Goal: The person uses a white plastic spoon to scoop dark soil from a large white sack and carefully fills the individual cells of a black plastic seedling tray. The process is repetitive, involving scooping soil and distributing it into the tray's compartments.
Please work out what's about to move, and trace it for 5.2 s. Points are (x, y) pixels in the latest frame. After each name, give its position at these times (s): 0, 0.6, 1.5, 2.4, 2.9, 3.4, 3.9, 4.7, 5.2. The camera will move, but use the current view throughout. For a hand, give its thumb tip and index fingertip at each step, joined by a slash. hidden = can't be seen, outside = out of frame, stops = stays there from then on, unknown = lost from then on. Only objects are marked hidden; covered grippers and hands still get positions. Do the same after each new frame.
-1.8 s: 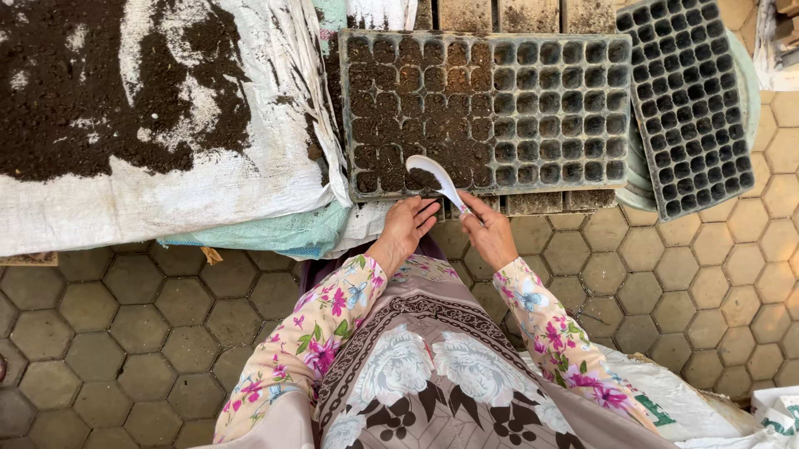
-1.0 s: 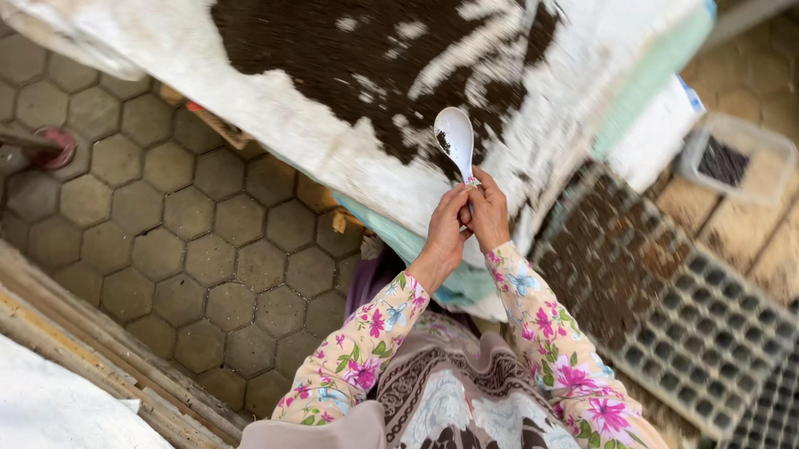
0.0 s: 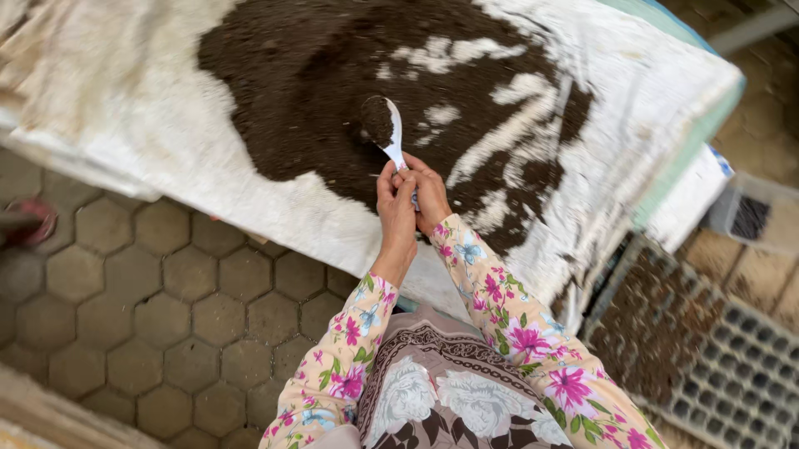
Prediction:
white plastic spoon: (390, 135) (635, 281) (679, 336) (684, 331) (688, 325) (680, 328) (691, 329) (395, 120) (346, 86)
left hand: (409, 177)/(397, 160) (610, 330)/(605, 308) (533, 343)/(525, 342) (539, 347)/(530, 346) (538, 348)/(529, 346) (535, 347)/(529, 345) (547, 352)/(543, 352) (406, 180)/(421, 170) (352, 131)/(362, 124)
right hand: (404, 169)/(397, 154) (630, 318)/(629, 296) (666, 366)/(671, 350) (670, 363)/(681, 347) (670, 355)/(686, 340) (668, 365)/(681, 349) (675, 363)/(685, 347) (411, 160)/(411, 139) (357, 117)/(354, 98)

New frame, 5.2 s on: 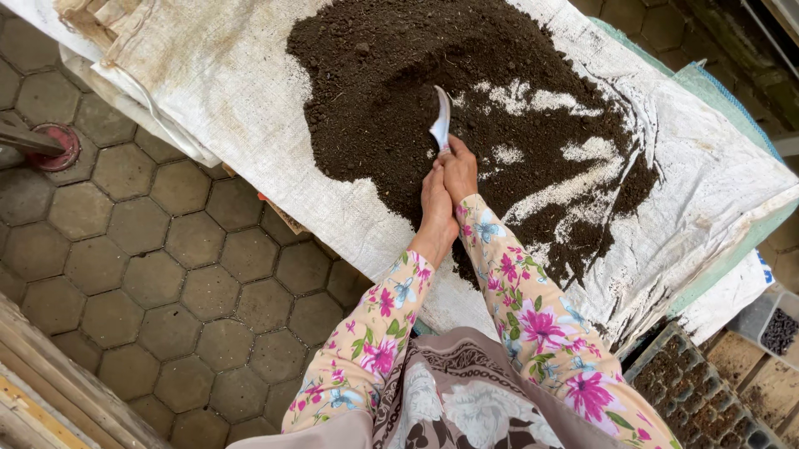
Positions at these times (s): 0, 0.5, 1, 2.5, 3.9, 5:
white plastic spoon: (442, 122) (473, 160) (611, 316) (685, 439) outside (504, 179)
left hand: (439, 167)/(447, 160) (490, 218)/(477, 200) (608, 382)/(597, 359) (555, 403)/(545, 396) (559, 402)/(547, 394) (502, 223)/(510, 219)
right hand: (444, 153)/(443, 134) (485, 197)/(477, 179) (605, 357)/(598, 334) outside outside (512, 226)/(508, 207)

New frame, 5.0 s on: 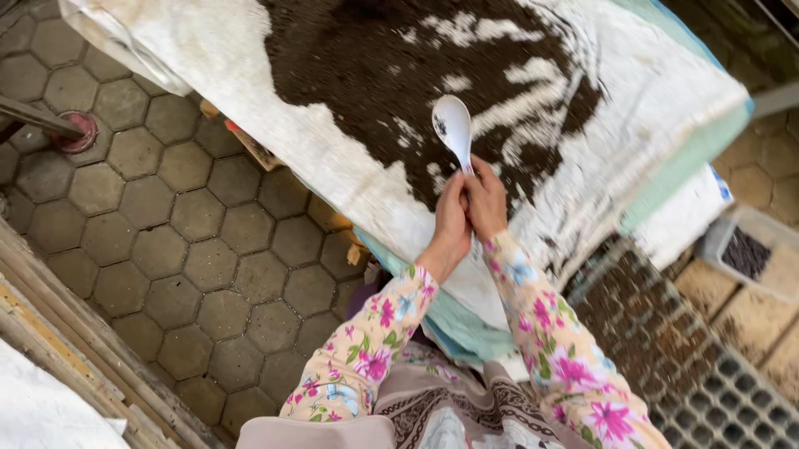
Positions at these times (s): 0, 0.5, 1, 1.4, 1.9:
white plastic spoon: (456, 132) (449, 26) (413, 51) (502, 138) (625, 341)
left hand: (458, 178)/(467, 174) (416, 66)/(429, 67) (425, 82)/(411, 76) (516, 192)/(491, 164) (626, 404)/(605, 355)
right hand: (468, 179)/(465, 162) (424, 66)/(429, 56) (419, 85)/(418, 73) (502, 183)/(499, 166) (610, 381)/(609, 359)

